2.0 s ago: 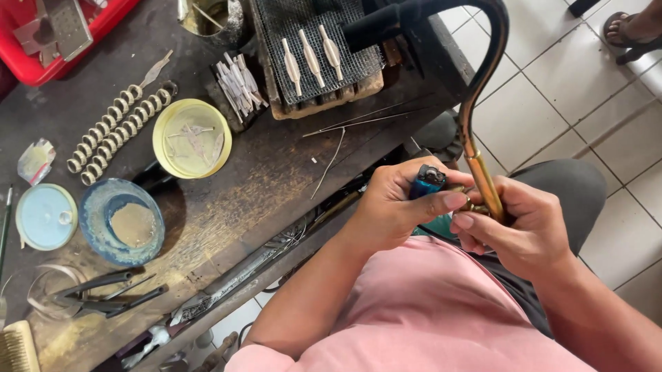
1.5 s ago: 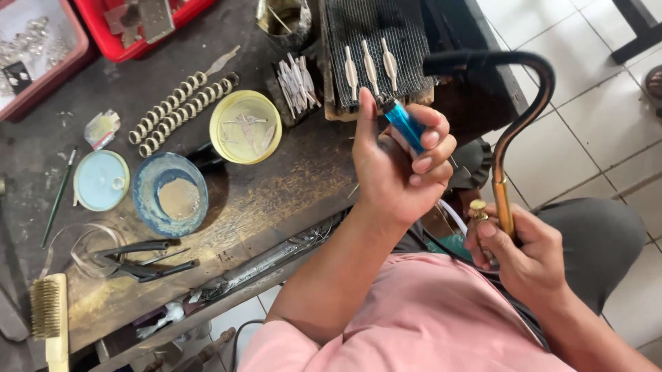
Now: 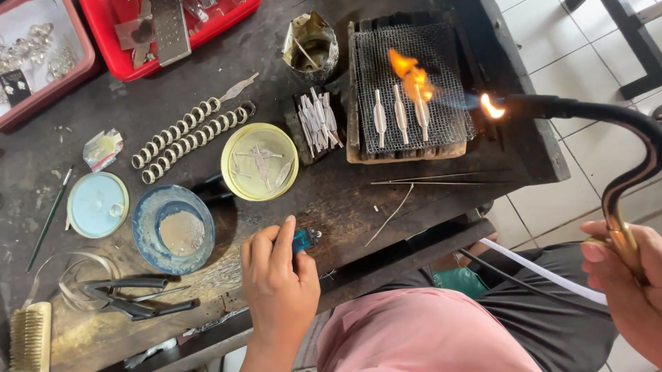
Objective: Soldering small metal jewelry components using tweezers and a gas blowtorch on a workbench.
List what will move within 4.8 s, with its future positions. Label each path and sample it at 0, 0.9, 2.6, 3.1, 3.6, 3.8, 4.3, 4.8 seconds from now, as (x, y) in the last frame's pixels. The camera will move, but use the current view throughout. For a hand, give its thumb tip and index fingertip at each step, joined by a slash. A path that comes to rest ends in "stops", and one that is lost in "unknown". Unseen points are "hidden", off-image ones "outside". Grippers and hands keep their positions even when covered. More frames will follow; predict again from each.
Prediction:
gas blowtorch with curved neck: (652, 150) hidden (564, 140) (560, 123) stops
blue lighter: (303, 240) (270, 237) stops
long metal tweezers: (426, 180) (426, 180) (308, 243) (310, 245) (309, 246) (308, 244) (304, 233) (319, 236)
left hand: (292, 251)/(290, 219) (364, 211)/(365, 193) (325, 245)/(323, 231) (323, 241)/(317, 229) (319, 241)/(314, 229) (319, 237)/(314, 228) (318, 230)/(315, 220) (331, 235)/(328, 224)

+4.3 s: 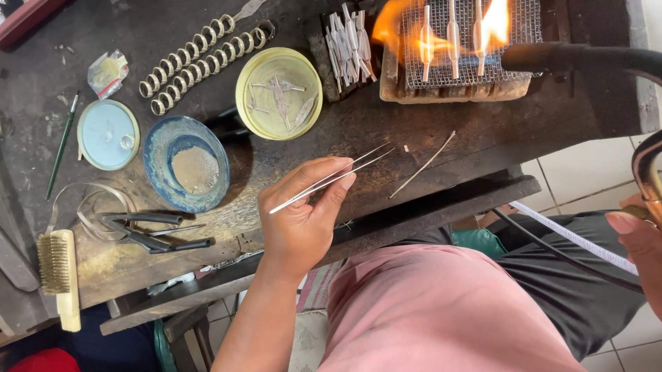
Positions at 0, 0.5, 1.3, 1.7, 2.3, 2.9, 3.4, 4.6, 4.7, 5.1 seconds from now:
gas blowtorch with curved neck: (650, 66) (646, 71) (650, 79) (646, 72) (647, 76) (652, 113) (635, 122) (623, 120) (632, 113) (609, 98)
long metal tweezers: (332, 180) (348, 183) (330, 175) (348, 183) (339, 182) (325, 131) (336, 104) (334, 108) (339, 106) (336, 90)
tiny solder chip: (407, 149) (407, 149) (407, 149) (407, 149) (404, 144) (412, 72) (415, 36) (409, 41) (418, 37) (422, 16)
left hand: (350, 176)/(348, 164) (365, 182)/(363, 169) (351, 171)/(350, 159) (365, 181)/(364, 171) (355, 176)/(354, 166) (330, 130)/(329, 126) (342, 106)/(343, 104) (347, 106)/(351, 102) (350, 105)/(352, 102) (351, 87)/(352, 86)
right hand: (614, 217)/(621, 215) (610, 219)/(610, 217) (610, 220)/(609, 222) (612, 223)/(607, 220) (611, 223)/(614, 219) (611, 221)/(614, 218) (594, 217)/(603, 207) (588, 215)/(594, 208) (588, 214)/(595, 206) (585, 201)/(592, 198)

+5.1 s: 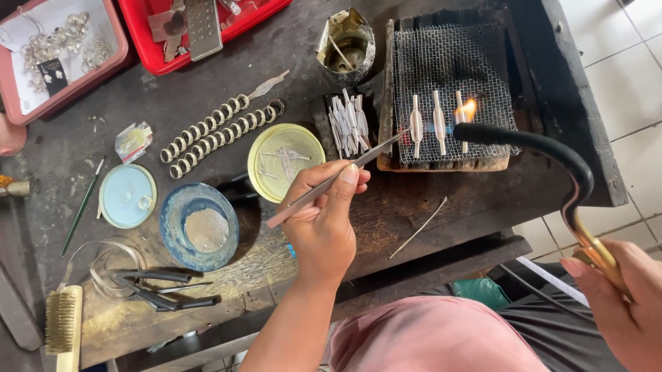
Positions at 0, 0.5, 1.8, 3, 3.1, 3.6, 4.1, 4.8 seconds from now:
gas blowtorch with curved neck: (579, 174) (634, 153) (652, 143) (643, 164) (632, 153) (617, 144) (603, 143) (608, 187)
long metal tweezers: (338, 177) (305, 151) (314, 130) (335, 179) stops
left hand: (351, 173)/(352, 171) (320, 142)/(325, 140) (327, 122)/(335, 128) (347, 180)/(342, 173) stops
right hand: (570, 267)/(577, 262) (586, 264)/(592, 259) (608, 261)/(615, 266) (614, 270)/(624, 255) (601, 257)/(619, 245) (591, 250)/(605, 248) (579, 247)/(595, 242) (579, 275)/(600, 263)

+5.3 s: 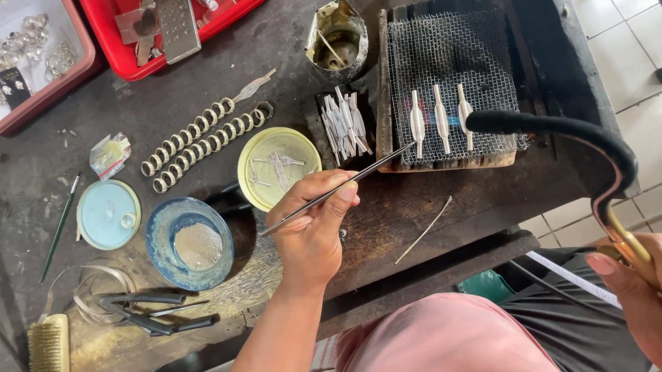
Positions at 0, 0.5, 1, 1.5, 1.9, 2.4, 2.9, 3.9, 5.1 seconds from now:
gas blowtorch with curved neck: (624, 158) (610, 179) (609, 152) (598, 188) (603, 188) (601, 137) (603, 160) (606, 193) (628, 180)
right hand: (595, 259)/(603, 247) (590, 271)/(598, 264) (589, 253)/(602, 245) (586, 274)/(597, 260) (594, 275)/(604, 259) (589, 244)/(599, 235) unknown

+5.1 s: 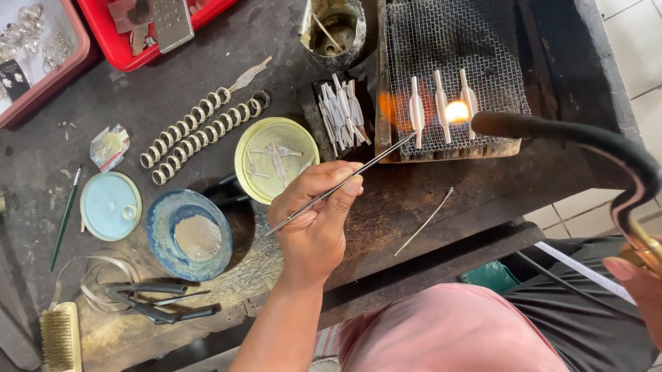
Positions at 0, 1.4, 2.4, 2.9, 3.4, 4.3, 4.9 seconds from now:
gas blowtorch with curved neck: (643, 167) (627, 179) (621, 181) (657, 69) (632, 144) (634, 143) (618, 145)
long metal tweezers: (341, 183) (343, 181) (298, 167) (327, 130) (328, 129) (330, 131) (300, 143)
left hand: (356, 184)/(350, 181) (356, 182)/(351, 179) (310, 165)/(306, 157) (338, 126)/(337, 124) (343, 126)/(341, 123) (346, 129)/(344, 125) (313, 140)/(310, 134)
right hand: (612, 267)/(620, 251) (601, 267)/(619, 251) (602, 266)/(615, 258) (637, 243)/(639, 241) (594, 241)/(608, 230) (596, 243)/(611, 233) (600, 237)/(615, 226)

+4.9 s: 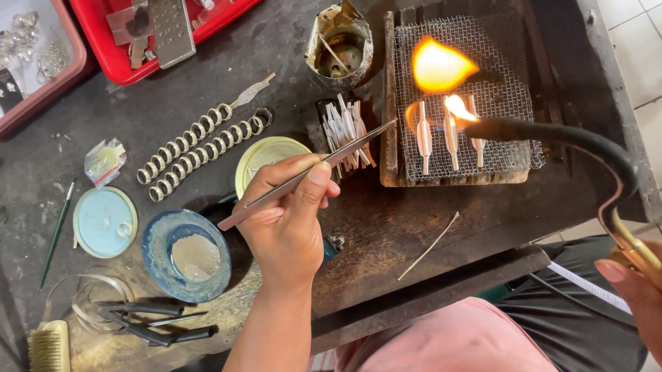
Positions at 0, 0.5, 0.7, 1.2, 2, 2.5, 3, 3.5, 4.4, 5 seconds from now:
gas blowtorch with curved neck: (624, 169) outside (645, 192) (635, 161) (617, 194) (599, 192) (639, 178) (636, 166) (648, 182) (642, 192)
long metal tweezers: (308, 174) (294, 187) (292, 193) (290, 191) (294, 184) (301, 179) (304, 176) (306, 172) (325, 188) (341, 205)
left hand: (321, 172)/(318, 164) (310, 184)/(303, 177) (308, 188)/(304, 185) (306, 185)/(301, 182) (307, 181)/(304, 178) (313, 177)/(310, 176) (315, 175)/(310, 172) (317, 172)/(311, 168) (341, 186)/(337, 183) (366, 199)/(359, 200)
right hand: (606, 262)/(620, 250) (648, 276)/(655, 279) (640, 293)/(651, 283) (622, 276)/(638, 264) (610, 294)/(620, 277) (597, 287)/(609, 269) (607, 279)/(620, 263) (597, 266)/(608, 251) (601, 292)/(606, 278) (596, 299)/(600, 287)

